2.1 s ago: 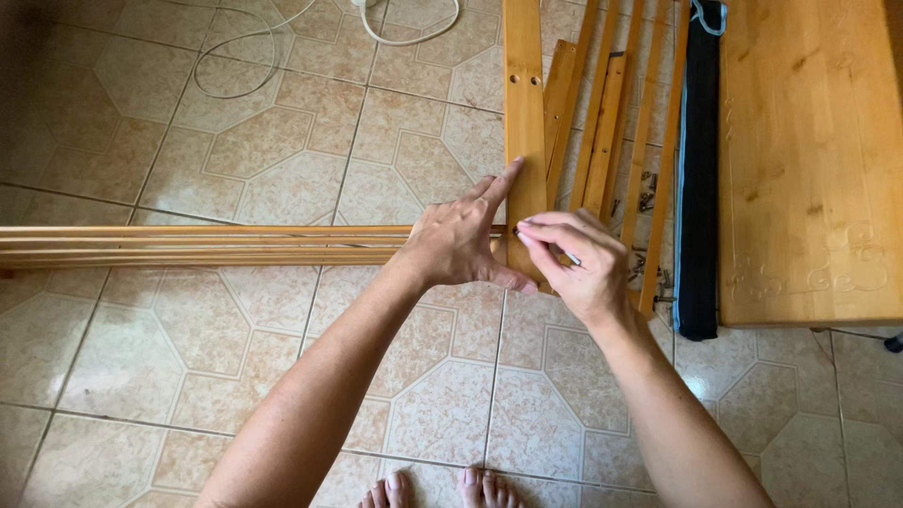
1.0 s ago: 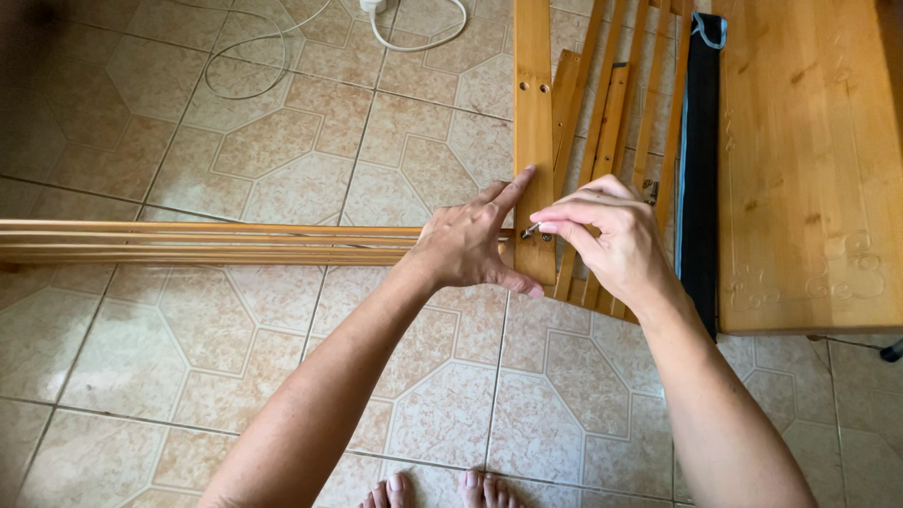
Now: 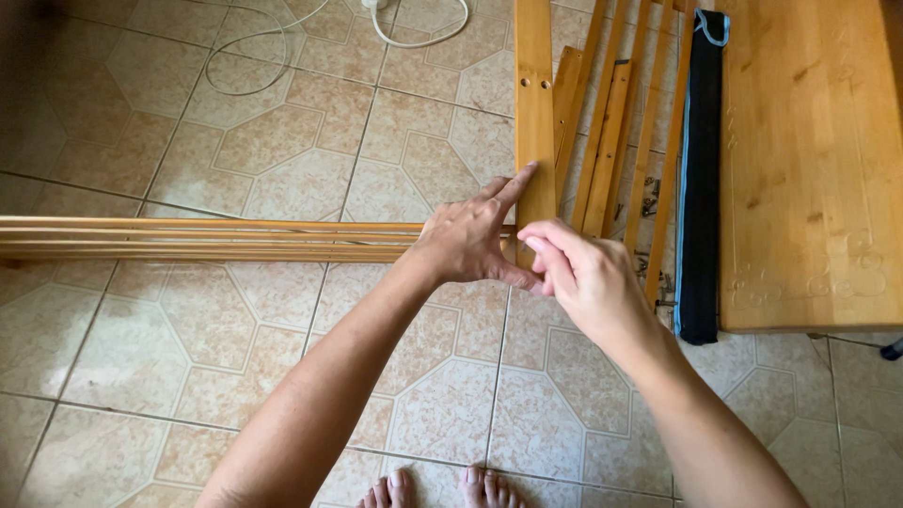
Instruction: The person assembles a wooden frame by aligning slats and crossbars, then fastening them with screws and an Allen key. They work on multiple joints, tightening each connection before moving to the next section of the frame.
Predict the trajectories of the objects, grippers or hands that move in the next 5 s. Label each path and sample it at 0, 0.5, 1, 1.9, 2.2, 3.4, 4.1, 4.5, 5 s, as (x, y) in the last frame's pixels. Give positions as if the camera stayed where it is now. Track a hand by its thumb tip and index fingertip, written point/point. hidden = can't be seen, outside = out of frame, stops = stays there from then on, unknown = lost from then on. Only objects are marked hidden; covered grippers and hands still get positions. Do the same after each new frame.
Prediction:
metal Allen key: (510, 294) (487, 346) (469, 386) (469, 386) (469, 386) (472, 304) (496, 321) (505, 315) (515, 282)
left hand: (530, 305)/(527, 161) (527, 294)/(532, 155) (539, 288)/(525, 154) (532, 289)/(518, 162) (538, 285)/(523, 152) (534, 299)/(522, 157) (526, 307)/(521, 150) (534, 303)/(524, 153) (539, 304)/(531, 158)
right hand: (536, 243)/(524, 235) (543, 265)/(526, 272) (460, 386)/(461, 351) (472, 304)/(455, 288) (489, 290)/(469, 278) (472, 302)/(474, 296) (483, 303)/(482, 299) (506, 292)/(504, 284) (573, 204)/(558, 202)

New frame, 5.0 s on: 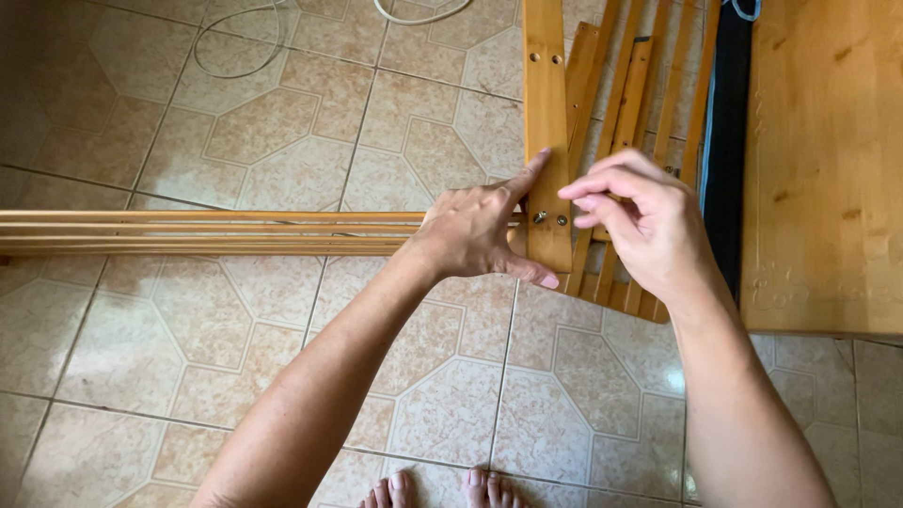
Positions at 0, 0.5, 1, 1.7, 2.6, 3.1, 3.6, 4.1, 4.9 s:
metal Allen key: (523, 278) (545, 212) (547, 209) (578, 254) (548, 225) (554, 198) (545, 225) (553, 229) (553, 208)
left hand: (548, 303)/(541, 149) (549, 298)/(545, 154) (545, 300)/(541, 158) (548, 300)/(544, 155) (531, 302)/(532, 151) (535, 301)/(523, 145) (533, 297)/(505, 234) (528, 291)/(482, 237) (493, 231)/(482, 221)
right hand: (585, 199)/(569, 196) (557, 208)/(549, 196) (558, 206)/(558, 201) (584, 249)/(549, 217) (542, 175)/(534, 173) (567, 206)/(549, 189) (545, 225)/(539, 214) (547, 259)/(527, 256) (555, 172)/(547, 178)

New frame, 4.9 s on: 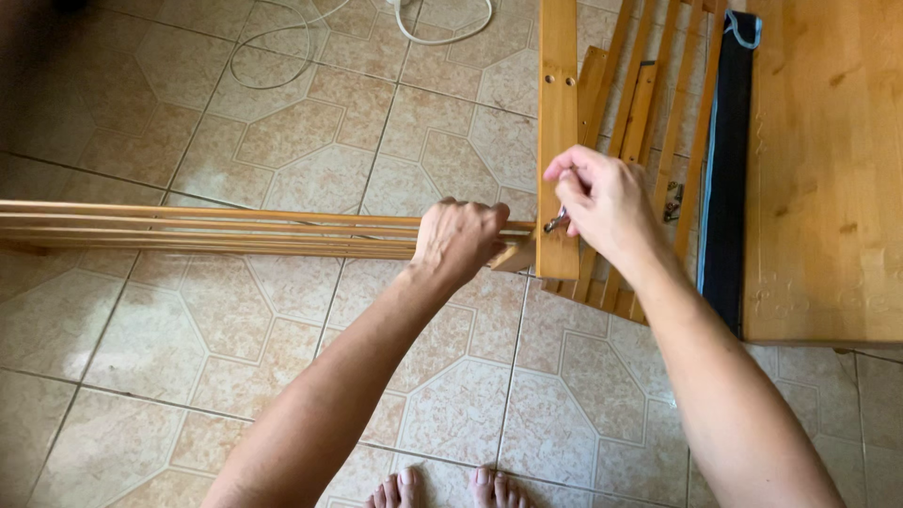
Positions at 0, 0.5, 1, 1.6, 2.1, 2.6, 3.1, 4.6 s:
metal Allen key: (562, 213) (535, 231) (519, 216) (567, 232) (573, 213) (574, 209) (563, 214) (558, 204)
right hand: (564, 180)/(555, 186) (518, 281)/(502, 265) (530, 213)/(527, 206) (559, 258)/(569, 254) (589, 206)/(603, 220) (582, 193)/(597, 196) (556, 199)/(565, 191) (559, 189)/(545, 187)

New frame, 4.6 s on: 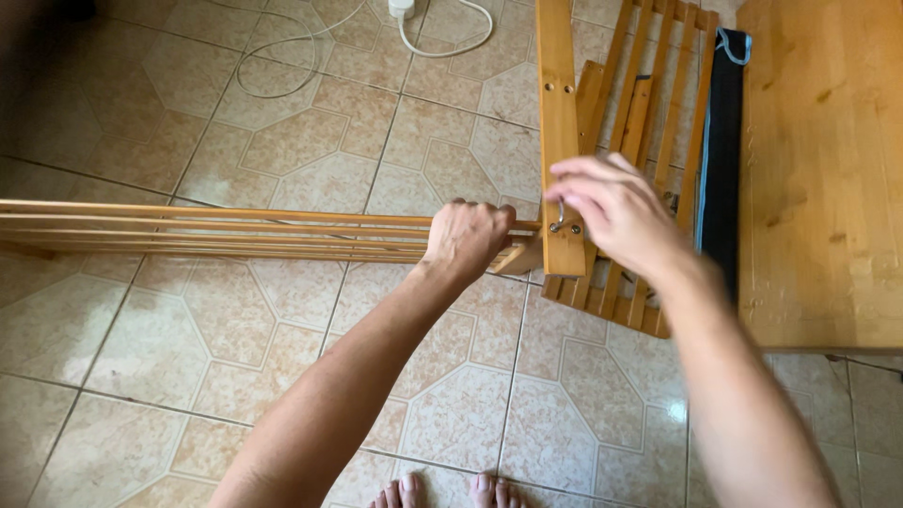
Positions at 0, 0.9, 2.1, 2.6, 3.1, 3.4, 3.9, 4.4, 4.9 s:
slatted wooden shelf frame: (268, 234) (272, 231) (262, 237) (343, 177) (341, 162) (331, 160) (347, 125) (432, 86) (469, 92)
wooden leg plank with screw holes: (557, 97) (562, 97) (571, 112) (655, 108) (587, 155) (572, 175) (574, 177) (428, 319) (348, 326)
small metal screw: (553, 229) (553, 225) (558, 237) (583, 258) hidden hidden hidden hidden hidden
left hand: (506, 237)/(495, 231) (503, 232)/(495, 226) (502, 232)/(517, 226) (537, 244)/(542, 226) (559, 260)/(522, 222) (543, 272)/(507, 233) (550, 250)/(525, 218) (536, 280)/(555, 303) (577, 102)/(510, 105)
right hand: (563, 196)/(550, 193) (566, 219)/(591, 225) (571, 201)/(583, 186) (600, 229)/(604, 208) (525, 265)/(524, 265) (531, 259)/(528, 251) (536, 209)/(531, 199) (545, 218)/(573, 207) (537, 229)/(560, 223)

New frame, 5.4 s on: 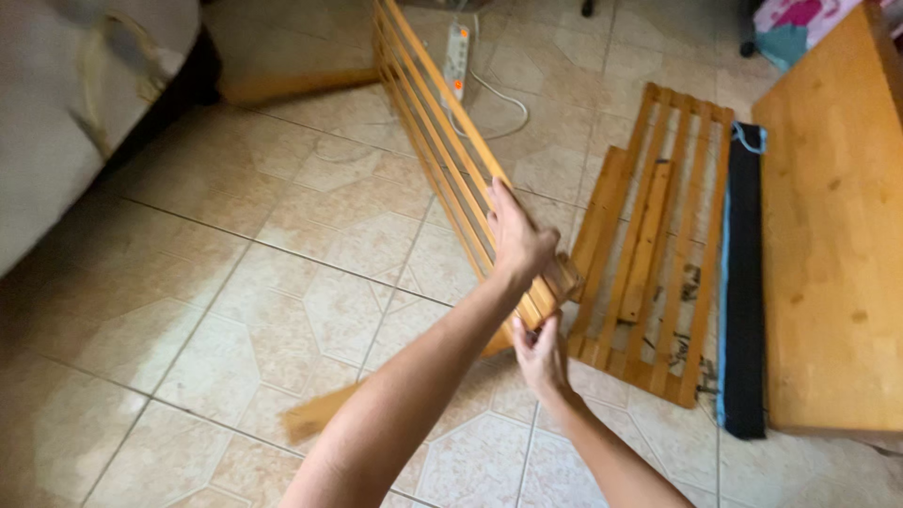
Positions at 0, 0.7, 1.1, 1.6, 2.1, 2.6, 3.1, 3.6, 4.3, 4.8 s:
slatted wooden shelf frame: (459, 162) (493, 148) (520, 123) (480, 148) (500, 167) (499, 154) (496, 161) (493, 159) (490, 167) (493, 146)
wooden leg plank with screw holes: (325, 409) (385, 349) (418, 303) (381, 345) (372, 354) (388, 306) (384, 294) (382, 293) (379, 282) (379, 279)
slatted wooden shelf panel: (663, 237) (663, 237) (663, 237) (663, 237) (663, 237) (663, 237) (663, 237) (663, 237) (625, 214) (636, 208)
left hand: (550, 227)/(491, 174) (562, 241)/(516, 179) (557, 217)/(532, 154) (506, 270)/(483, 194) (506, 289)/(496, 220) (539, 238)/(505, 170) (538, 292)/(522, 219) (544, 284)/(527, 213) (521, 279)/(521, 223) (521, 281)/(525, 226)
right hand: (517, 316)/(537, 303) (527, 311)/(540, 304) (525, 296)/(536, 302) (490, 337)/(500, 316) (474, 361)/(485, 346) (487, 320)/(503, 294) (508, 299)/(505, 289) (508, 287)/(508, 271) (660, 328)/(674, 328) (630, 332)/(657, 328)

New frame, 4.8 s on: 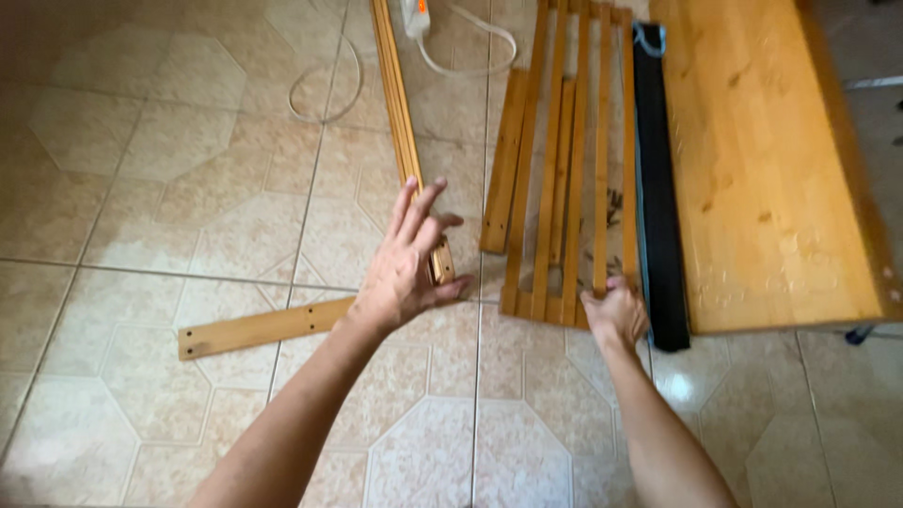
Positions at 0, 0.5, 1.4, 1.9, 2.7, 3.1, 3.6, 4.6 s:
slatted wooden shelf frame: (402, 127) (399, 113) (400, 127) (399, 125) (405, 147) (407, 156) (405, 153) (394, 130)
slatted wooden shelf panel: (576, 162) (560, 144) (507, 93) (508, 109) stops
small metal screw: hidden hidden (542, 266) (564, 291) (508, 268) (453, 246) (457, 241) hidden
left hand: (466, 283)/(459, 220) (467, 286)/(459, 224) (470, 280)/(457, 218) (469, 277)/(455, 213) (487, 283)/(469, 223) (460, 272)/(454, 237) (467, 279)/(453, 237) (493, 241)/(479, 198)
right hand: (586, 291)/(611, 282) (578, 267)/(602, 260) (552, 227)/(563, 231) (551, 278)/(559, 273) (533, 233)/(527, 221) (460, 242)/(461, 232) (462, 245)/(462, 235) (532, 233)/(530, 229)

